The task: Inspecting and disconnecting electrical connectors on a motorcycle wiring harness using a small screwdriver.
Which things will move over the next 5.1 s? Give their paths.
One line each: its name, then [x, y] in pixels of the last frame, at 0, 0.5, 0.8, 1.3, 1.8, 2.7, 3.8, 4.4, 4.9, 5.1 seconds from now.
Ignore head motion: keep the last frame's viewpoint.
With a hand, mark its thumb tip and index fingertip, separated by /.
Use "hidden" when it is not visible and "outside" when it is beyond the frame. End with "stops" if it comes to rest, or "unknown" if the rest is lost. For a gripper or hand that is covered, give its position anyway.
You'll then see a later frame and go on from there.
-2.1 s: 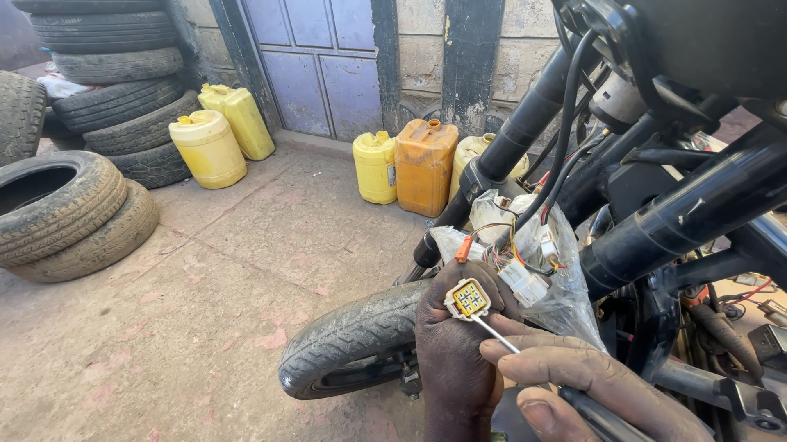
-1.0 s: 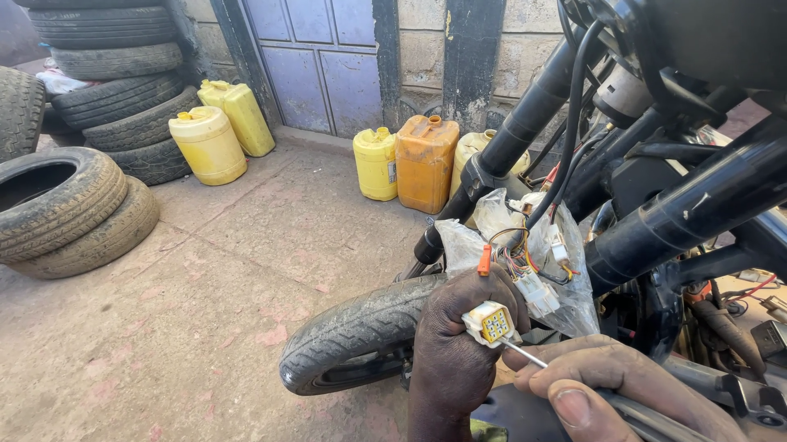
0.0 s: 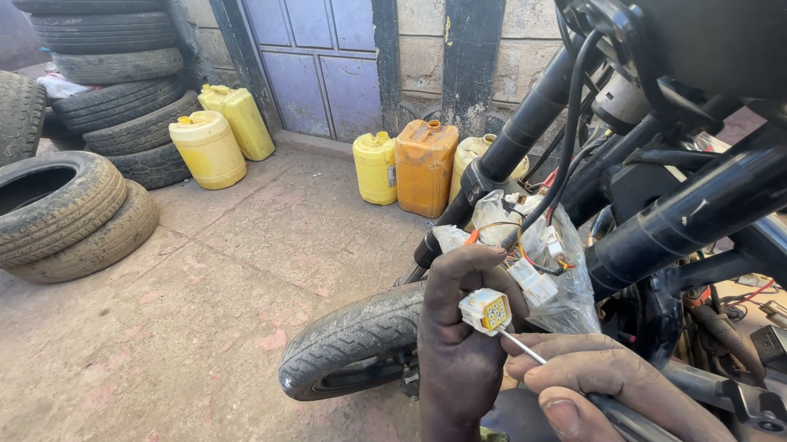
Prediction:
small black-handled screwdriver: [593, 399] [593, 401] [564, 401] [588, 401] [606, 384] [631, 392] [631, 394] [656, 387] [647, 388] [649, 395]
white multi-pin harness connector: [486, 311] [489, 313] [473, 301] [452, 269] [463, 296] [495, 309] [498, 308] [502, 318] [513, 329] [515, 342]
yellow plastic connector retainer: [496, 313] [497, 314] [478, 301] [452, 263] [464, 299] [495, 313] [498, 312] [502, 324] [513, 339] [513, 349]
left hand: [529, 315]/[507, 263] [530, 313]/[520, 305] [522, 303]/[497, 295] [467, 290]/[470, 265] [428, 267]/[470, 276] [463, 258]/[502, 287] [459, 255]/[509, 283] [491, 260]/[525, 305] [512, 262]/[532, 317] [526, 271]/[534, 336]
right hand: [548, 392]/[522, 381] [549, 402]/[530, 388] [529, 401]/[502, 382] [545, 400]/[522, 383] [562, 385]/[565, 377] [584, 408]/[580, 399] [588, 403]/[581, 399] [611, 394]/[621, 372] [596, 381]/[626, 360] [608, 392]/[624, 372]

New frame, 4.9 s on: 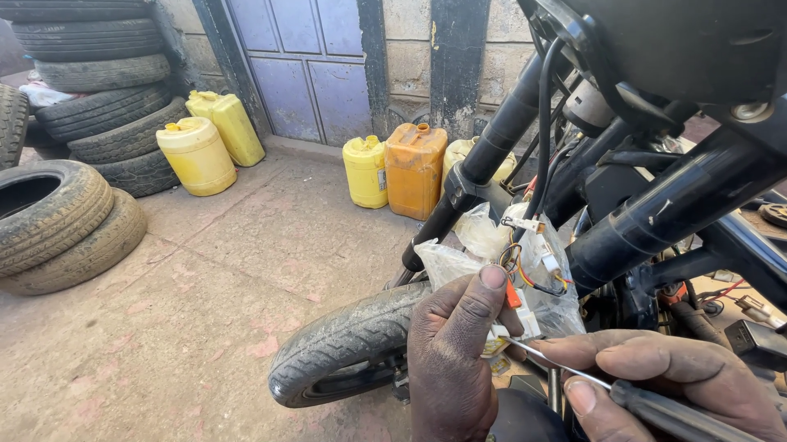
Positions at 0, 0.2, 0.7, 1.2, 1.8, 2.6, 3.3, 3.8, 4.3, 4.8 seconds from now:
small black-handled screwdriver: [627, 394] [630, 401] [646, 405] [651, 403] [663, 383] [639, 401] [653, 378] [659, 389] [642, 396] [685, 414]
white multi-pin harness connector: [496, 338] [496, 351] hidden hidden [507, 383] [491, 346] [510, 377] [507, 355] [527, 319] [483, 318]
yellow plastic connector retainer: [496, 347] [495, 358] [505, 380] [511, 394] [502, 392] [489, 358] [506, 389] [506, 371] outside outside
left hand: [494, 270]/[514, 325] [507, 280]/[516, 344] [536, 321]/[510, 377] [548, 345]/[517, 389] [526, 324]/[527, 390] [486, 280]/[514, 329] [539, 315]/[518, 374] [510, 284]/[530, 358] [516, 291]/[495, 292] [442, 266]/[486, 330]
right hand: [579, 388]/[607, 366] [591, 398]/[605, 378] [602, 416]/[629, 381] [615, 414]/[635, 378] [624, 387]/[633, 359] [587, 393]/[607, 380] [613, 389]/[625, 377] [622, 395]/[626, 377] [592, 384]/[577, 358] [625, 400]/[609, 381]

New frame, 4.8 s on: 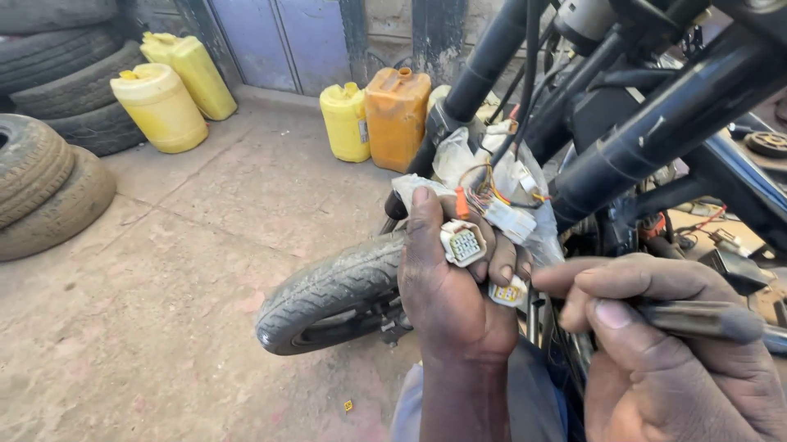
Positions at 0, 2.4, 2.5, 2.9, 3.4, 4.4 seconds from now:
small black-handled screwdriver: [658, 316] hidden hidden [518, 247] [557, 199] [544, 242]
white multi-pin harness connector: [462, 243] hidden hidden [477, 224] [495, 196] [495, 212]
yellow plastic connector retainer: [348, 405] hidden [330, 432] outside [425, 49] [447, 185]
left hand: [420, 193]/[465, 254] [335, 431]/[333, 423] [329, 441]/[321, 439] outside [443, 142]/[408, 60] [433, 212]/[442, 193]

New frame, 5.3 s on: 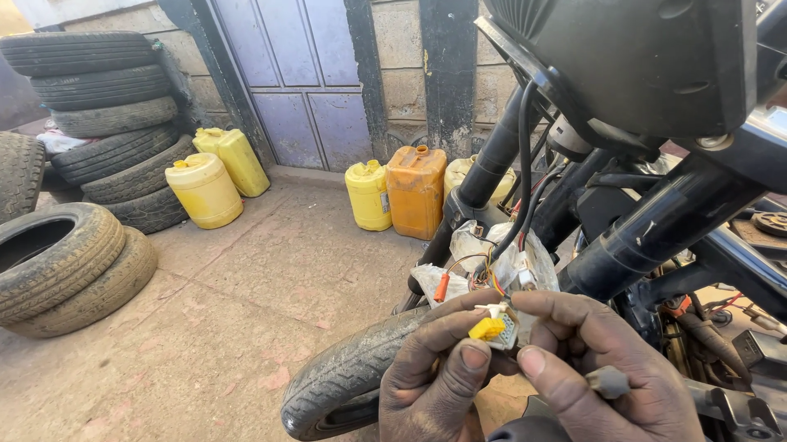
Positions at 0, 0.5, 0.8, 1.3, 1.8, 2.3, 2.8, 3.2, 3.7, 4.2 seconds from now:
small black-handled screwdriver: [603, 382] [623, 378] [611, 382] [625, 368] [600, 377] [598, 377] [591, 396] [584, 397] [583, 396] [613, 383]
white multi-pin harness connector: [499, 328] [498, 324] [495, 326] [474, 324] [491, 336] stops
yellow plastic connector retainer: [487, 329] [526, 341] [514, 341] [529, 326] [504, 342] [503, 343] [502, 343] [501, 345] [503, 339] [523, 329]
left hand: [474, 351]/[481, 322] [531, 370]/[494, 292] [515, 374]/[482, 307] [474, 354]/[466, 292] [493, 362]/[490, 302] [492, 364]/[491, 302] [490, 365]/[490, 302] [487, 373]/[489, 305] [489, 366]/[489, 298] [483, 365]/[490, 295]
right hand: [533, 362]/[515, 295] [547, 361]/[520, 313] [534, 364]/[516, 318] [550, 355]/[530, 301] [527, 373]/[513, 321] [526, 372]/[509, 321] [515, 369]/[505, 318] [513, 369]/[504, 321] [520, 361]/[516, 314] [539, 355]/[535, 305]

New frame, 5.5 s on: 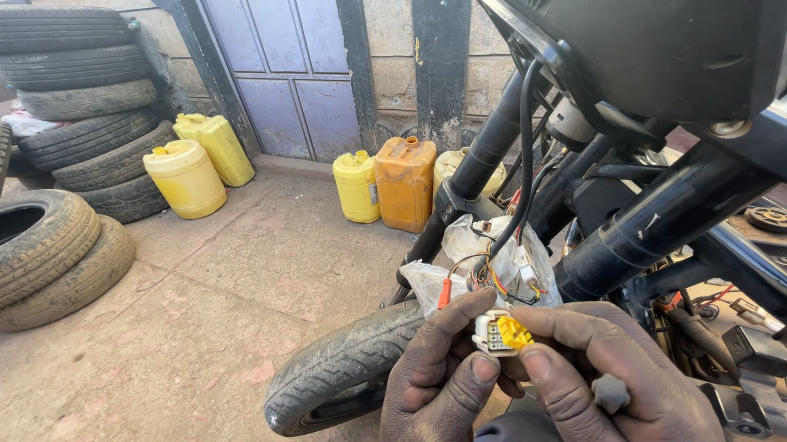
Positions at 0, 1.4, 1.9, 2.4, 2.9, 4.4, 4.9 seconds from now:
small black-handled screwdriver: [607, 393] [610, 392] [602, 396] [603, 395] [591, 407] [583, 420] [586, 422]
white multi-pin harness connector: [494, 333] [498, 337] [493, 335] [497, 339] [497, 340] [493, 350] [493, 351]
yellow plastic connector retainer: [514, 331] [522, 340] [521, 339] [512, 342] [509, 345] [505, 355] [504, 362]
left hand: [488, 366]/[489, 294] [486, 367]/[494, 297] [481, 365]/[488, 294] [487, 370]/[497, 300] [488, 375]/[499, 303] [482, 382]/[501, 311] [480, 387]/[496, 313]
right hand: [535, 355]/[518, 310] [539, 360]/[519, 319] [533, 368]/[519, 313] [532, 373]/[521, 312] [524, 367]/[512, 320] [511, 372]/[507, 329] [504, 381]/[506, 348]

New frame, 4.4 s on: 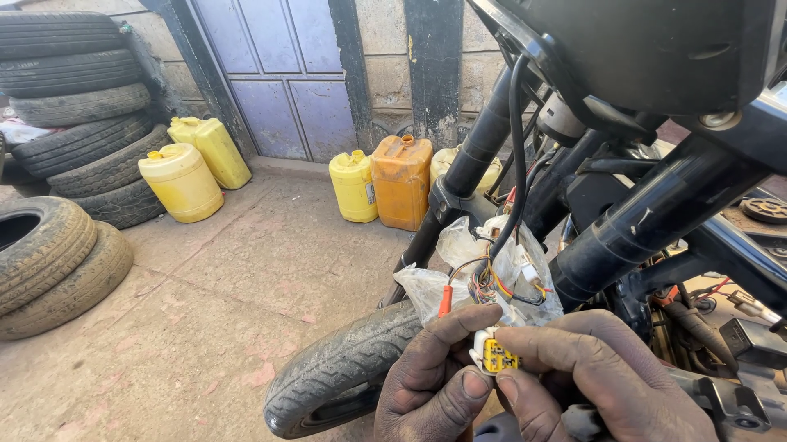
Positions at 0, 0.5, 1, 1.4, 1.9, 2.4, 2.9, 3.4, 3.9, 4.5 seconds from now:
small black-handled screwdriver: [580, 421] [583, 423] [581, 424] [575, 423] [646, 401] [594, 422] [586, 424] stops
yellow plastic connector retainer: [500, 356] [499, 363] [497, 358] [497, 356] [569, 325] [512, 360] [506, 362] [502, 360] [505, 358] [517, 359]
left hand: [478, 384]/[496, 311] [475, 390]/[491, 313] [473, 386]/[492, 313] [475, 384]/[494, 311] [476, 383]/[491, 310] [479, 386]/[496, 311] [483, 386]/[499, 315] [479, 386]/[496, 314] [483, 384]/[498, 311] [494, 384]/[501, 313]
right hand: [506, 373]/[502, 330] [500, 382]/[501, 349] [500, 372]/[504, 346] [499, 378]/[497, 341] [566, 352]/[589, 310] [511, 378]/[512, 348] [511, 383]/[507, 344] [505, 380]/[500, 341] [511, 379]/[498, 346] [520, 372]/[513, 346]

